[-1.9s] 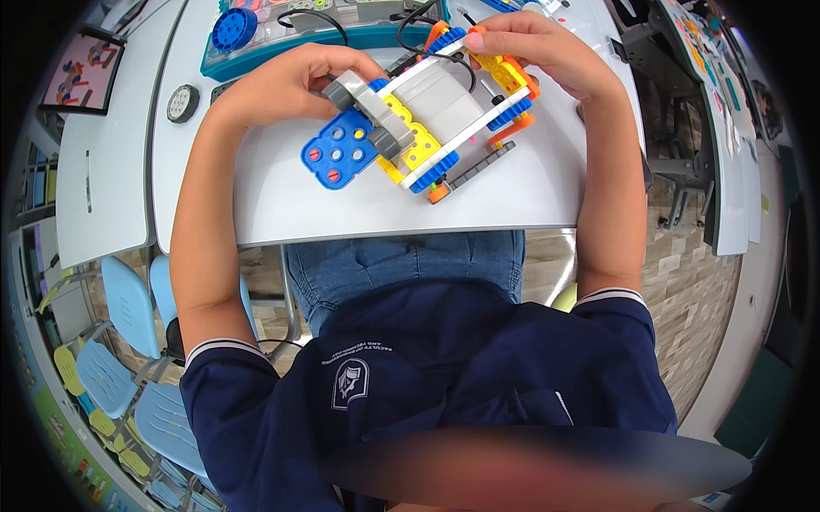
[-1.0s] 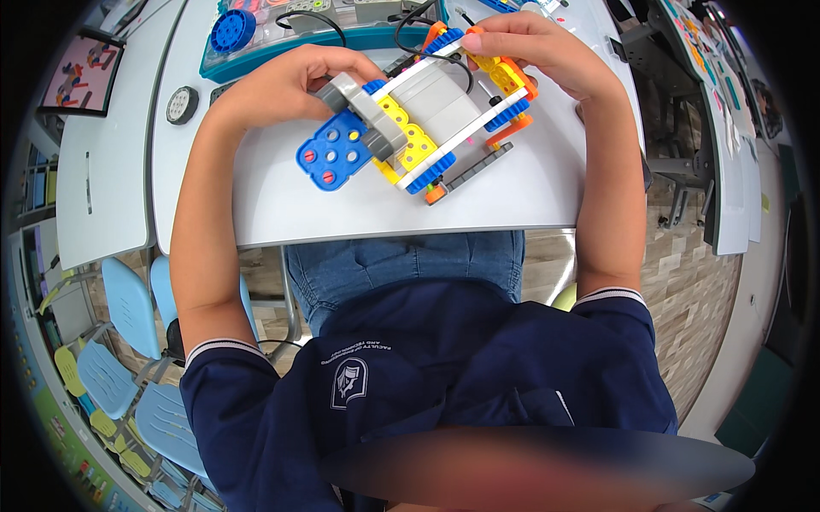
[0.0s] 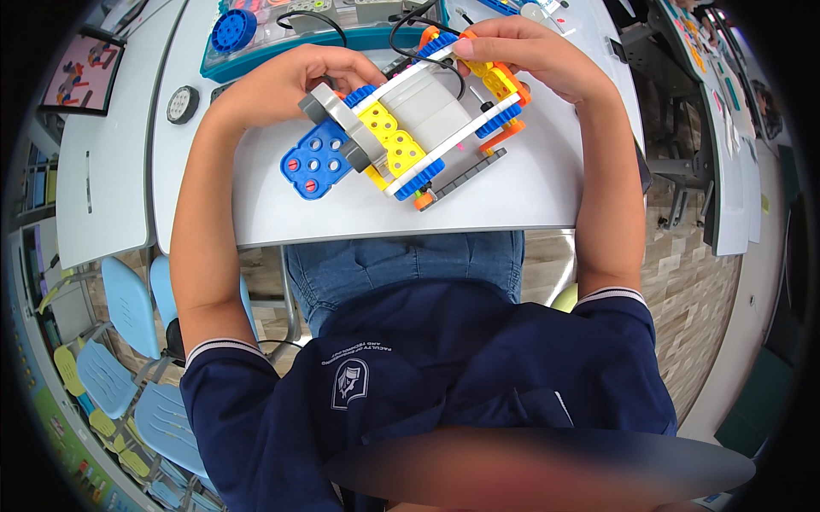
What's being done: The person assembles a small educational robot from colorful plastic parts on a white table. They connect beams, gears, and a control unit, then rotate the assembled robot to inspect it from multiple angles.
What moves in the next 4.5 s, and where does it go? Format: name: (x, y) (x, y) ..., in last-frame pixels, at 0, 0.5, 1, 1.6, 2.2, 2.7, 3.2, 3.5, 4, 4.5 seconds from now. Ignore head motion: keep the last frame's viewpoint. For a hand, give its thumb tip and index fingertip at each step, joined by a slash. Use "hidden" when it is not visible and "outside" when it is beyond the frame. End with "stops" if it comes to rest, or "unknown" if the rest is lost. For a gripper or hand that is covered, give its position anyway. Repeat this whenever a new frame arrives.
colorful plastic walking robot: (423, 118) (419, 119) (459, 106) (454, 108) (464, 103) (470, 91) (456, 98) (449, 104) (467, 90) (449, 100)
left hand: (328, 123)/(382, 91) (337, 124)/(382, 90) (346, 123)/(385, 88) (369, 121)/(407, 90) (371, 126)/(408, 90) (374, 123)/(407, 87) (366, 121)/(407, 84) (361, 119)/(408, 85) (373, 122)/(405, 86) (357, 117)/(405, 84)
right hand: (458, 59)/(464, 68) (453, 55)/(463, 70) (482, 41)/(481, 56) (476, 47)/(481, 68) (483, 40)/(488, 62) (492, 32)/(496, 53) (478, 39)/(482, 61) (472, 46)/(480, 69) (488, 33)/(495, 57) (470, 43)/(475, 67)

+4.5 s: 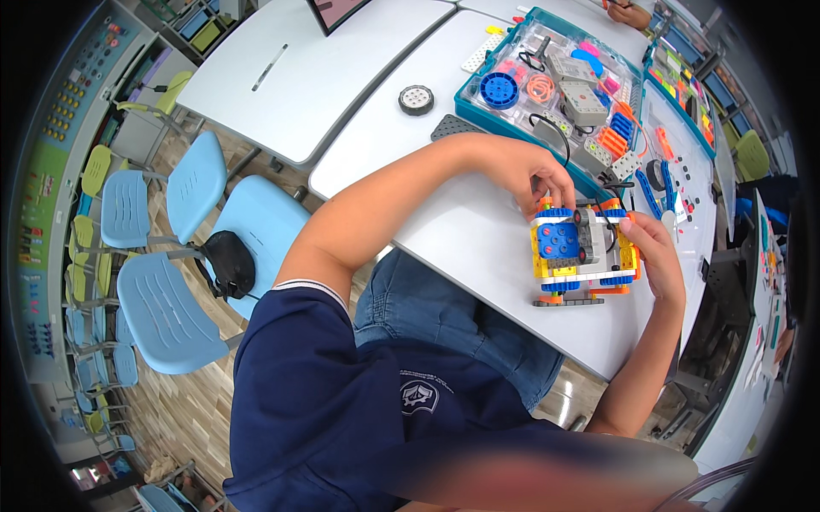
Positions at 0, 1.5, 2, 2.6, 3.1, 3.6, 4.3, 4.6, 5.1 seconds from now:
colorful plastic walking robot: (588, 247) (593, 248) (595, 254) (585, 257) (585, 257) (585, 255) (579, 247) (576, 232) (590, 204)
left hand: (526, 217)/(568, 216) (331, 37)/(354, 16) (319, 47)/(354, 0) (317, 50)/(340, 2) (322, 48)/outside (320, 37)/(343, 0) (449, 103)/(421, 32) (458, 229)/(455, 113) (536, 286)/(523, 139)
right hand: (624, 218)/(614, 234) (628, 215)/(622, 235) (627, 223)/(622, 241) (622, 227)/(623, 243) (622, 226)/(622, 243) (621, 226)/(622, 243) (619, 217)/(618, 235) (623, 207)/(614, 222) (641, 185)/(625, 190)

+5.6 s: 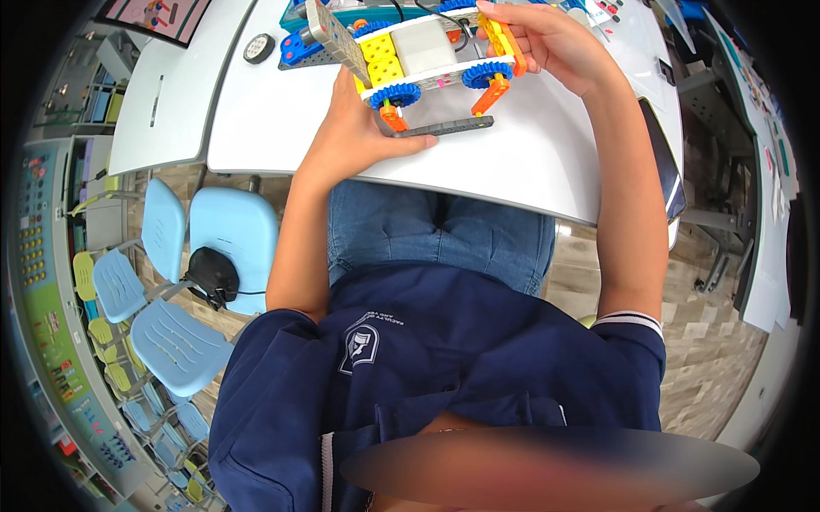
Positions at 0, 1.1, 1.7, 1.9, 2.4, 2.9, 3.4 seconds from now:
colorful plastic walking robot: (427, 56) (413, 58) (398, 65) (384, 71) outside outside outside
left hand: (432, 146)/(400, 67) (423, 143)/(392, 69) (404, 140)/(345, 43) (383, 142)/(316, 28) (152, 5)/outside outside outside
right hand: (486, 6)/(492, 39) (483, 126)/(454, 42) (464, 127)/(434, 56) (464, 137)/(431, 67) (448, 100)/(437, 69) (453, 97)/(442, 76) (450, 90)/(445, 76)

